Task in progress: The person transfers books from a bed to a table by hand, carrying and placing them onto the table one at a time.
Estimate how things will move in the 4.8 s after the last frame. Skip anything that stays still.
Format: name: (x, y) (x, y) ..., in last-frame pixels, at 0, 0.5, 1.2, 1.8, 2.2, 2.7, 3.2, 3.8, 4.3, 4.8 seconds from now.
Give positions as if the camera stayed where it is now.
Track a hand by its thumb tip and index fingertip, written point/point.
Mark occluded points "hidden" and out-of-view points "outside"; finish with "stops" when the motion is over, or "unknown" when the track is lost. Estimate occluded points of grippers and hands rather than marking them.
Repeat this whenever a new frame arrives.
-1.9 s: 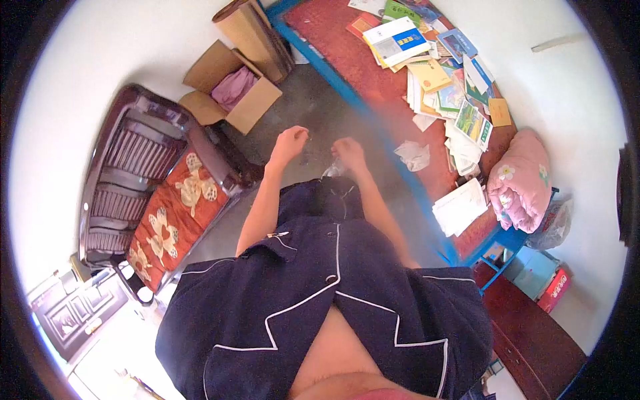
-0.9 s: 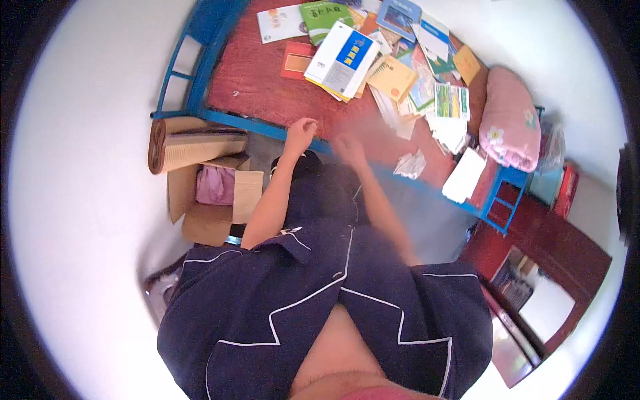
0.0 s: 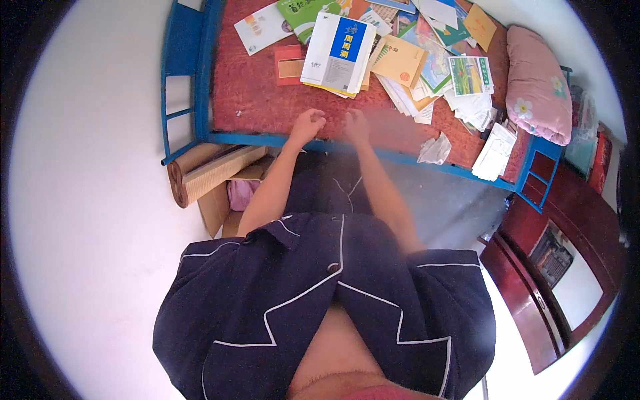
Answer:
white workbook with blue title panel: (338, 53) (338, 53) (341, 51) (328, 64) (323, 97) (386, 171) (406, 250) (406, 289) (427, 302) (430, 316)
left hand: (324, 120)/(322, 115) (320, 102)/(316, 97) (315, 75)/(302, 68) (297, 83)/(297, 83) (288, 117)/(293, 118) (353, 156)/(348, 162) (403, 231)/(396, 228) (413, 277)/(407, 274) (439, 292)/(435, 289) (443, 309)/(440, 307)
right hand: (346, 114)/(348, 112) (338, 102)/(343, 97) (330, 91)/(332, 90) (359, 95)/(360, 99) (349, 124)/(352, 118) (383, 210)/(382, 206) (386, 270)/(386, 267) (387, 300)/(386, 298) (414, 312)/(411, 309) (420, 323)/(419, 322)

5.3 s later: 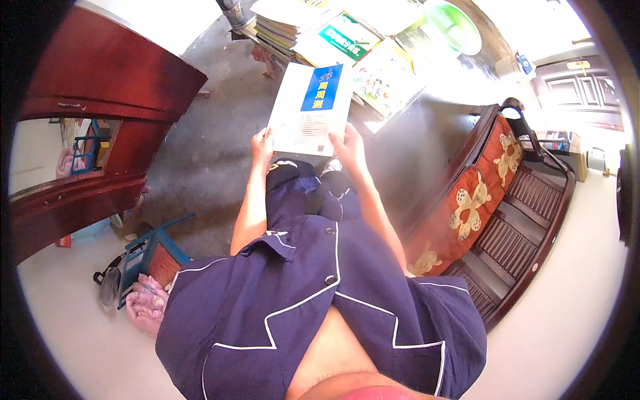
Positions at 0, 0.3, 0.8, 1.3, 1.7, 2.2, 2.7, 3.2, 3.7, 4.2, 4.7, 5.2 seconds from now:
white workbook with blue title panel: (311, 108) (305, 91) (317, 56) (333, 52) (340, 45) (341, 45) (341, 45) (341, 45) hidden hidden hidden hidden
left hand: (271, 127)/(277, 132) (270, 111)/(277, 115) (284, 71)/(288, 78) (294, 55)/(294, 61) (299, 53)/(299, 53) (310, 69)/(312, 72) (322, 102)/(329, 99) (310, 203)/(319, 203) (275, 275)/(280, 275) (303, 322)/(303, 318) (308, 343)/(308, 340) (304, 362)/(304, 360)
right hand: (332, 133)/(333, 128) (315, 107)/(320, 103) (317, 57)/(323, 57) (340, 69)/(341, 72) (330, 69)/(340, 65) (324, 66)/(337, 66) (330, 128)/(337, 131) (285, 228)/(290, 230) (252, 287)/(255, 283) (281, 324)/(282, 320) (289, 350)/(291, 347) (284, 368)/(285, 366)

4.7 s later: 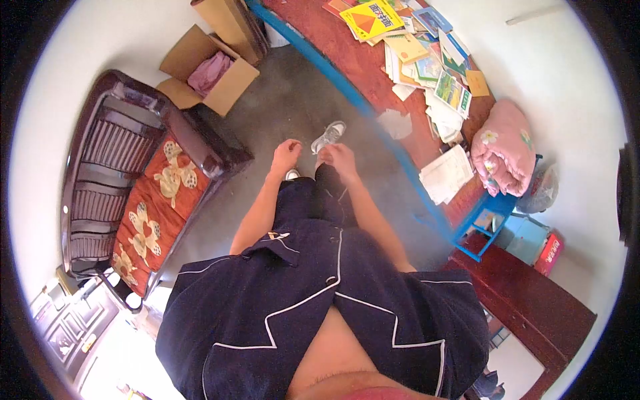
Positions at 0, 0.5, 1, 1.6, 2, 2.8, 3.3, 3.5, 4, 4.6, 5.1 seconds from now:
yellow workbook with orange pyramid: (372, 19) (372, 19) (372, 19) (372, 19) (372, 19) (374, 22) (353, 21) (354, 33) (370, 117) (364, 218) (357, 279)
left hand: (298, 146)/(299, 144) (315, 77)/(313, 77) (337, 37)/(337, 40) (343, 7)/(342, 11) (340, 15)/(338, 13) (355, 16)/(354, 19) (329, 16)/(329, 21) (330, 22)/(329, 28) (351, 90)/(348, 94) (366, 188)/(361, 189) (374, 260)/(368, 258)
right hand: (329, 146)/(325, 149) (351, 70)/(348, 73) (362, 38)/(358, 40) (350, 24)/(348, 27) (356, 32)/(357, 38) (363, 40)/(368, 46) (356, 42)/(350, 44) (347, 59)/(345, 62) (337, 133)/(335, 133) (331, 225)/(330, 221) (331, 274)/(329, 270)

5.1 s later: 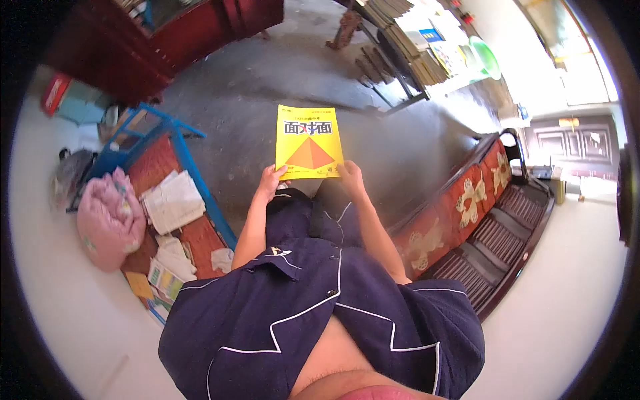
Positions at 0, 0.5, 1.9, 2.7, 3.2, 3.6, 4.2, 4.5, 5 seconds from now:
yellow workbook with orange pyramid: (309, 143) (357, 89) (425, 29) (429, 27) (428, 29) (433, 32) stops
left hand: (286, 166)/(290, 167) (334, 100)/(335, 101) (404, 37)/(404, 44) (407, 20)/(405, 24) (405, 22)/(404, 24) (404, 32)/(404, 36) (413, 60)/(410, 63) (402, 98)/(397, 100) (376, 157)/(371, 159)
right hand: (339, 165)/(338, 167) (377, 117)/(375, 119) (442, 39)/(442, 42) (436, 35)/(433, 38) (421, 41)/(422, 42) (419, 40)/(420, 44) (419, 69)/(417, 69) (394, 116)/(393, 119) (353, 172)/(354, 170)

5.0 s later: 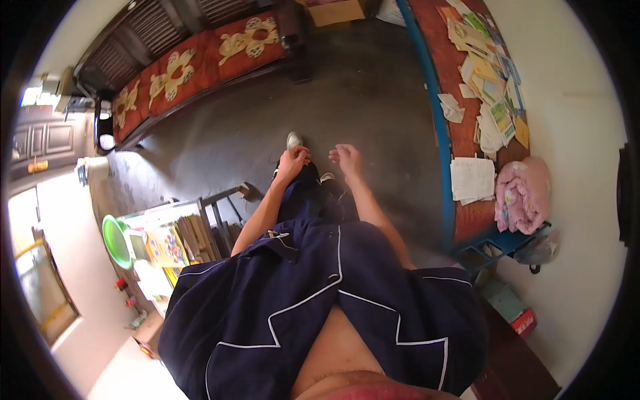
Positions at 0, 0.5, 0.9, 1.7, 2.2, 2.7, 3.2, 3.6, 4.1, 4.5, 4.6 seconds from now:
left hand: (303, 151)/(306, 151) (333, 68)/(335, 72) (365, 45)/(365, 50) (427, 15)/(428, 19) (443, 9)/(443, 13) (446, 16)/(444, 17) (452, 18)/(450, 18) (452, 23)/(451, 23) (456, 22)/(453, 22) (450, 20)/(445, 22) (449, 20)/(444, 22)
right hand: (340, 146)/(337, 147) (366, 81)/(363, 83) (391, 55)/(387, 57) (451, 29)/(446, 29) (464, 26)/(460, 26) (461, 30)/(458, 31) (450, 42)/(448, 44) (444, 47)/(444, 52) (461, 37)/(463, 40) (451, 34)/(452, 35) (447, 35)/(446, 37)

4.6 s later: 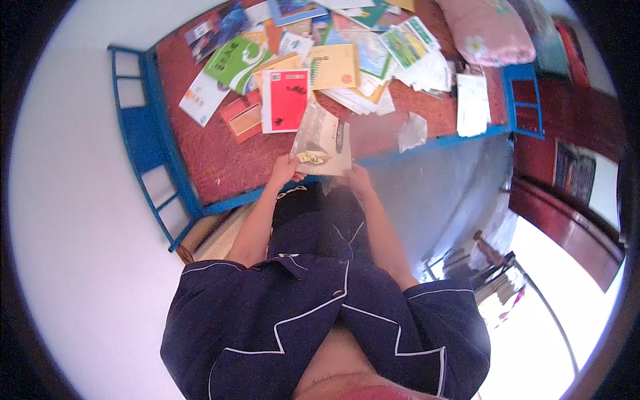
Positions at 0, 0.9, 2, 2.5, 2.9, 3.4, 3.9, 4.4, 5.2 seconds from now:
beige calligraphy book with black brushstroke: (322, 141) (470, 238) (496, 270) (498, 291) (495, 305) (491, 306) (487, 306) stops
left hand: (298, 158)/(302, 162) (456, 226)/(449, 226) (497, 253)/(493, 253) (500, 278)/(496, 278) (498, 292)/(495, 292) (496, 295)/(494, 295) (497, 292)/(495, 294) (496, 291)/(494, 290) (476, 298)/(473, 297)
right hand: (344, 171)/(341, 166) (451, 262)/(450, 257) (488, 280)/(486, 278) (490, 301)/(490, 301) (491, 314)/(490, 314) (490, 313)/(488, 312) (485, 305)/(484, 305) (488, 304)/(484, 306) (476, 303)/(475, 301)

